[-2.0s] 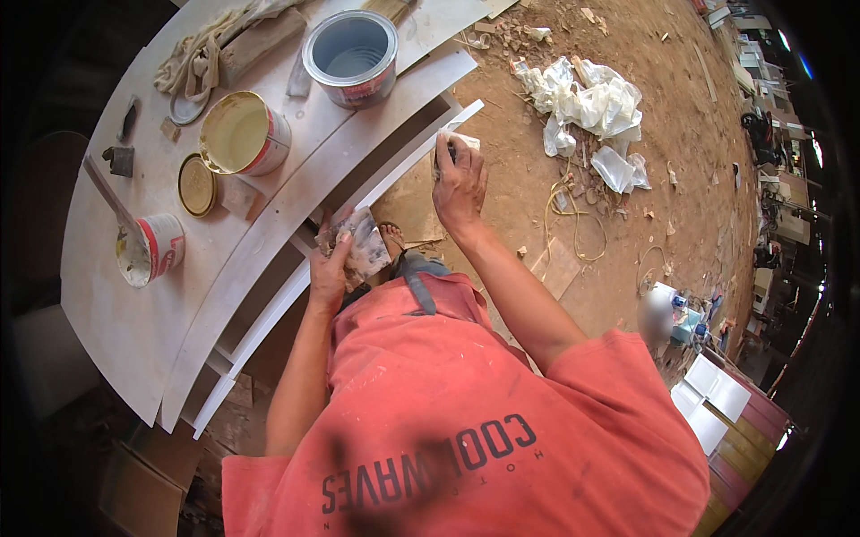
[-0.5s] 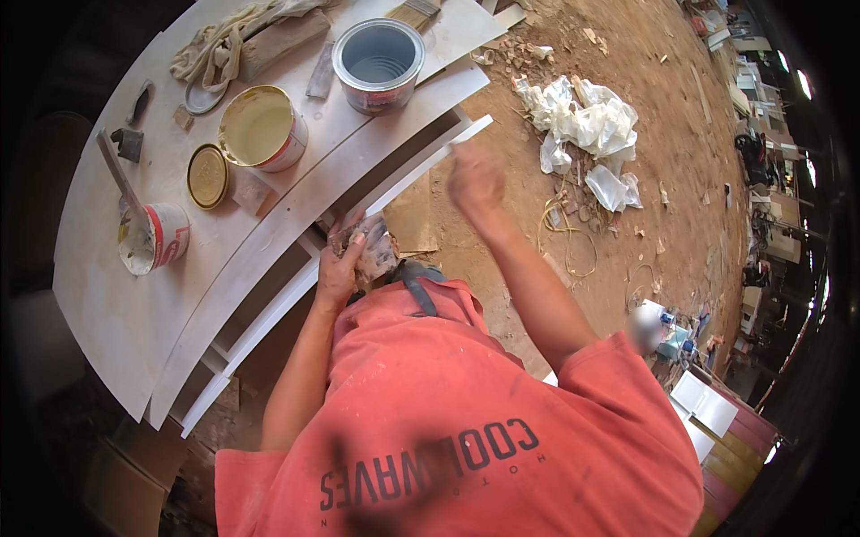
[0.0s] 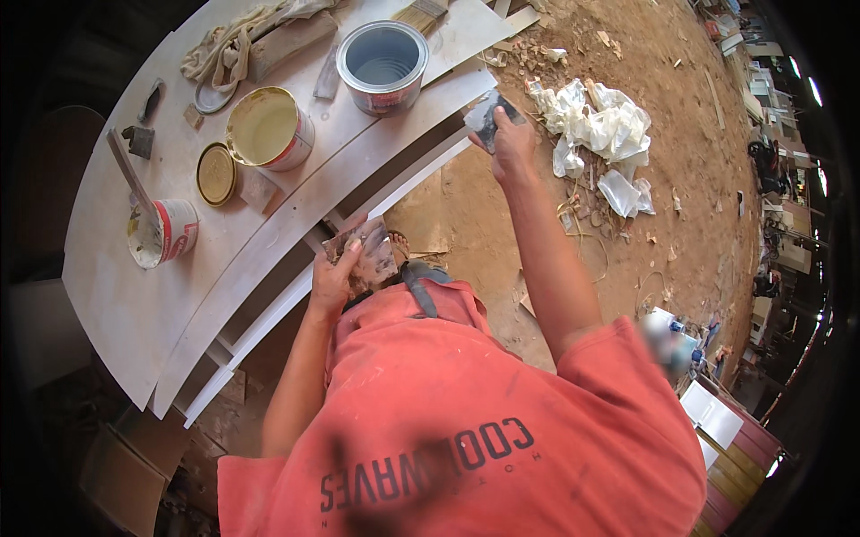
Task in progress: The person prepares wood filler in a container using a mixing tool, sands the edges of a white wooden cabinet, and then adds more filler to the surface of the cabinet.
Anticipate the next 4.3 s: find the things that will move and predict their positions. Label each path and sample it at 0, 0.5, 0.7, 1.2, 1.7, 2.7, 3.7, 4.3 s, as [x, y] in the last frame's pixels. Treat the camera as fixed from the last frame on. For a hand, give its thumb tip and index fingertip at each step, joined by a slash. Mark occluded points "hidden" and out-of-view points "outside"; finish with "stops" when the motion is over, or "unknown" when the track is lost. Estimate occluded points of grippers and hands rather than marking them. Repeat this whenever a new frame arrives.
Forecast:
wide filler-stained metal scraper plate: [364, 254] [450, 183] [503, 149] [367, 277] [280, 402] [221, 391] [237, 398] [243, 395]
small dark scraper with white edge: [490, 118] [542, 186] [554, 237] [518, 178] [376, 277] [352, 295] [358, 240] [345, 246]
left hand: [361, 241]/[366, 217] [474, 171]/[453, 150] [519, 144]/[508, 126] [356, 261]/[374, 241] [255, 405]/[256, 379] [200, 383]/[210, 363] [217, 390]/[228, 369] [221, 386]/[233, 366]
right hand: [496, 108]/[488, 103] [563, 182]/[554, 172] [571, 231]/[564, 222] [528, 177]/[521, 161] [382, 273]/[368, 261] [356, 309]/[350, 289] [370, 251]/[355, 235] [356, 254]/[346, 242]

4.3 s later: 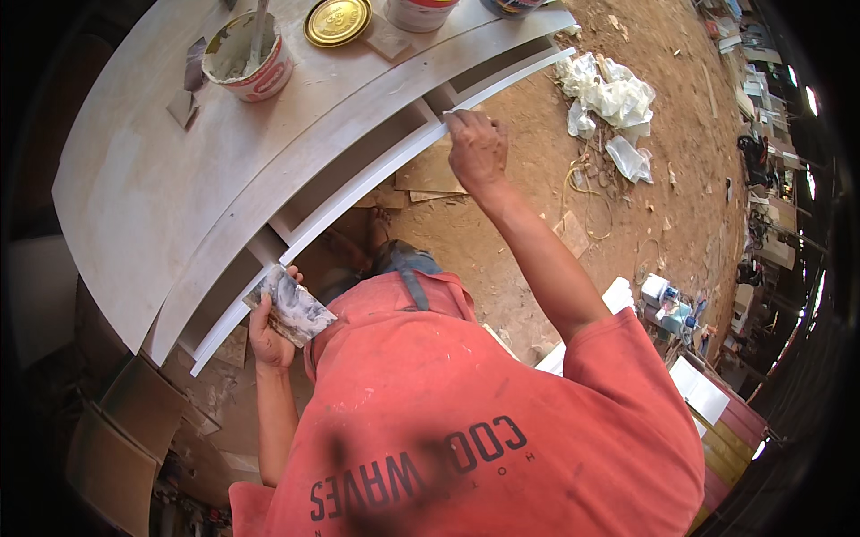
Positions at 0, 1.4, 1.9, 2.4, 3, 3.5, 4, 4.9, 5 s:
wide filler-stained metal scraper plate: [292, 307] [278, 318] [287, 303] [264, 315] [242, 342] [243, 342] [242, 345] [224, 350] [224, 350]
small dark scraper with white edge: [451, 119] [333, 237] [338, 259] [344, 235] [338, 250] [331, 238] [320, 240] [325, 260] [329, 260]
white wooden drawer: [226, 311] [225, 314] [232, 289] [240, 284] [237, 292] stops
left hand: [262, 295]/[280, 268] [273, 311]/[280, 270] [290, 297]/[285, 240] [261, 303]/[273, 267] [236, 328]/[255, 301] [237, 329]/[256, 307] [235, 331]/[256, 310] [217, 336]/[240, 317] [216, 336]/[239, 318]
right hand: [464, 128]/[452, 116] [345, 256]/[328, 227] [347, 280]/[336, 248] [338, 253]/[326, 224] [334, 263]/[330, 237] [328, 247]/[326, 237] [318, 246]/[319, 238] [318, 277]/[307, 254] [318, 278]/[308, 254]

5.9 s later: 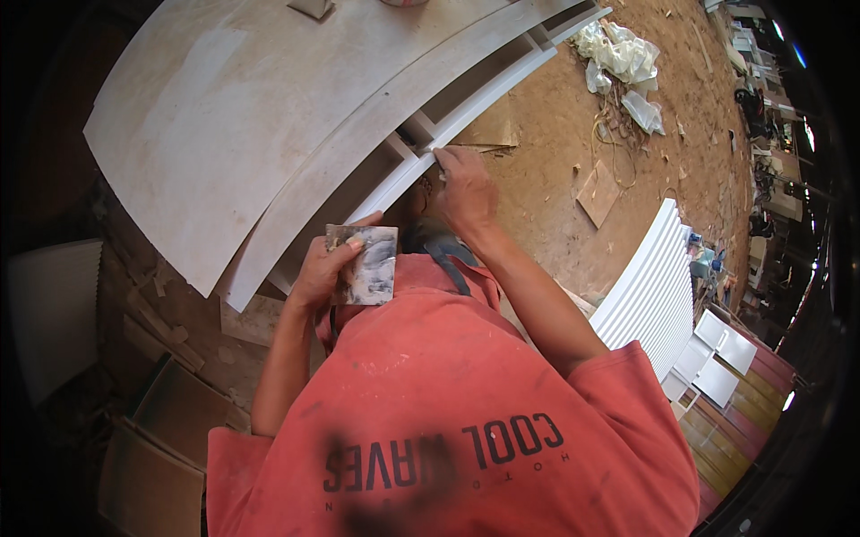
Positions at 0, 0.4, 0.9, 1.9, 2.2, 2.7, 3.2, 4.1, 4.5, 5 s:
wide filler-stained metal scraper plate: [361, 264] [376, 259] [363, 246] [359, 256] [362, 264] [378, 256] [392, 276] [336, 315] [330, 310] [330, 306]
small dark scraper with white edge: [442, 161] [461, 155] [454, 162] [450, 155] [472, 150] [449, 184] [464, 187] [466, 193] [462, 193] [451, 178]
white wooden drawer: [349, 207] [345, 209] [339, 204] [341, 203] [336, 206] [337, 210] [352, 224] stops
left hand: [360, 241]/[376, 223] [377, 236]/[386, 215] [364, 223]/[377, 203] [354, 237]/[366, 208] [358, 248]/[348, 207] [371, 243]/[350, 201] [388, 264]/[366, 220] [334, 301]/[327, 268] [328, 295]/[329, 266] [326, 292]/[332, 267]
right hand: [450, 170]/[442, 149] [471, 167]/[460, 141] [432, 179]/[435, 153] [446, 171]/[439, 156] [473, 160]/[463, 146] [457, 188]/[439, 177] [466, 192]/[457, 171] [457, 209]/[451, 181] [452, 211]/[452, 180] [452, 192]/[449, 167]

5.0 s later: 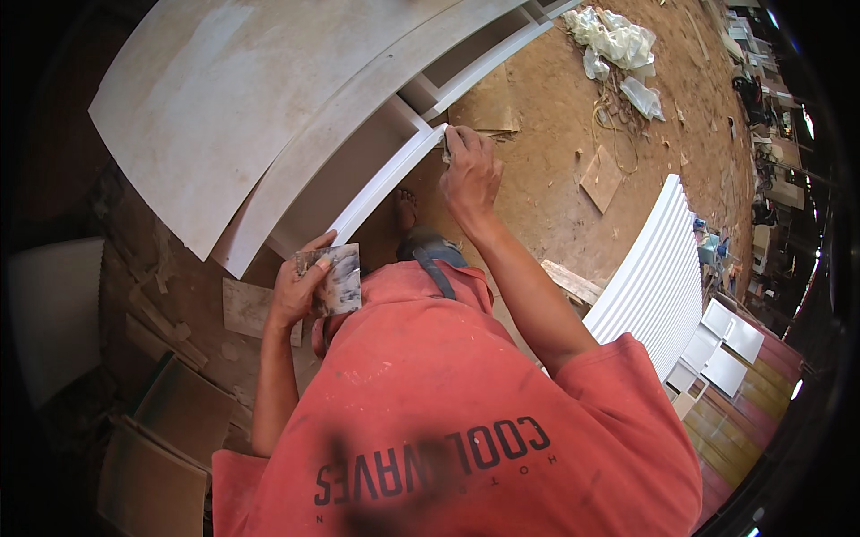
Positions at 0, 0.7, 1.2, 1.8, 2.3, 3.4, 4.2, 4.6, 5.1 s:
wide filler-stained metal scraper plate: [329, 279] [330, 278] [290, 312] [296, 327] [284, 353] [228, 323] [226, 324] [226, 319] [220, 346]
small dark scraper with white edge: [453, 142] [442, 161] [480, 123] [394, 252] [359, 256] [373, 239] [323, 301] [375, 244] [296, 376]
left hand: [325, 263]/[332, 239] [323, 260]/[334, 237] [270, 298]/[289, 273] [274, 312]/[293, 284] [260, 339]/[274, 307] [210, 305]/[233, 288] [209, 306]/[233, 291] [212, 306]/[226, 296] [212, 341]/[222, 318]
right hand: [454, 156]/[451, 131] [441, 169]/[437, 147] [484, 129]/[463, 118] [404, 260]/[377, 238] [366, 276]/[340, 250] [382, 254]/[372, 224] [331, 309]/[320, 290] [378, 253]/[370, 232] [292, 377]/[279, 361]

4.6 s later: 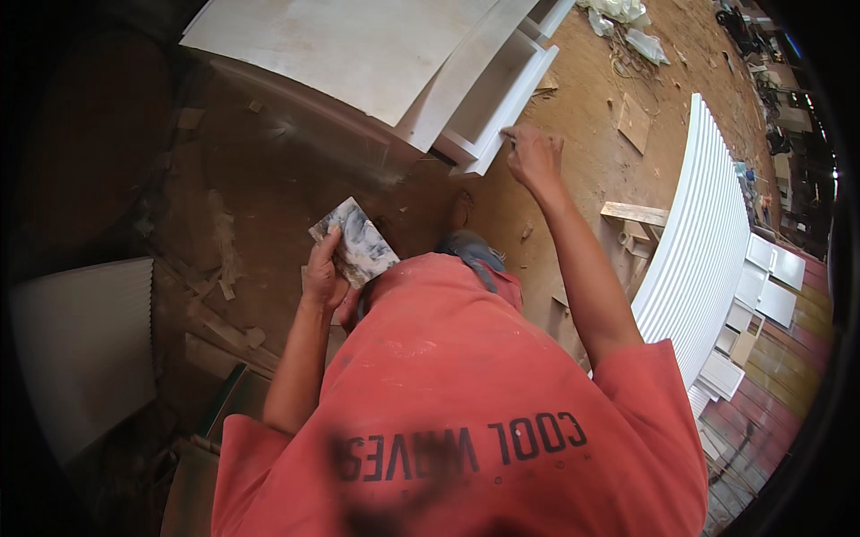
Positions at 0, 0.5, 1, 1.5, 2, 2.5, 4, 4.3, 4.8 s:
wide filler-stained metal scraper plate: [355, 243] [382, 252] [626, 186] [721, 140] [648, 1] outside outside outside outside
small dark scraper with white edge: [511, 140] [492, 244] [621, 218] [672, 187] [675, 39] outside outside outside outside
left hand: [337, 229]/[353, 217] [371, 231]/[381, 205] [581, 171]/[576, 153] [691, 130]/[685, 122] [628, 3]/[622, 1] outside outside outside outside
right hand: [515, 147]/[503, 131] [484, 251]/[476, 224] [590, 236]/[622, 222] [663, 178]/[675, 153] [674, 54]/[673, 32] outside outside outside outside

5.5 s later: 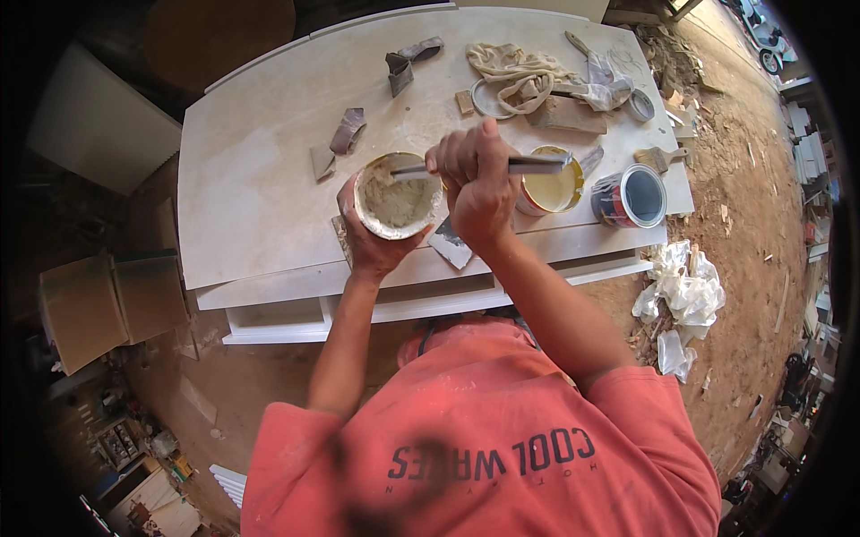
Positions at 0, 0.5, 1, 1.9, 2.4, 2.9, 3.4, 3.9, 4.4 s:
red and white can of wood filler: [396, 197] [441, 240] [495, 248] [568, 254] [566, 264] [550, 232] [502, 187] [398, 165] [402, 166]
long metal mixing tool: [477, 166] [523, 214] [615, 272] [679, 327] [627, 272] [631, 228] [650, 216] [600, 233] [601, 245]
left hand: [431, 225]/[357, 179] [465, 257]/[413, 203] [508, 271]/[459, 203] [541, 267]/[566, 221] [537, 269]/[561, 237] [531, 254]/[540, 196] [504, 218]/[461, 155] [424, 173]/[358, 161] [557, 213]/[532, 142]
right hand: [490, 118]/[473, 174] [520, 168]/[516, 228] [663, 253]/[609, 287] [727, 334]/[663, 331] [670, 236]/[643, 281] [694, 206]/[675, 244] [695, 200]/[668, 226] [631, 232]/[598, 244] [618, 246]/[598, 257]

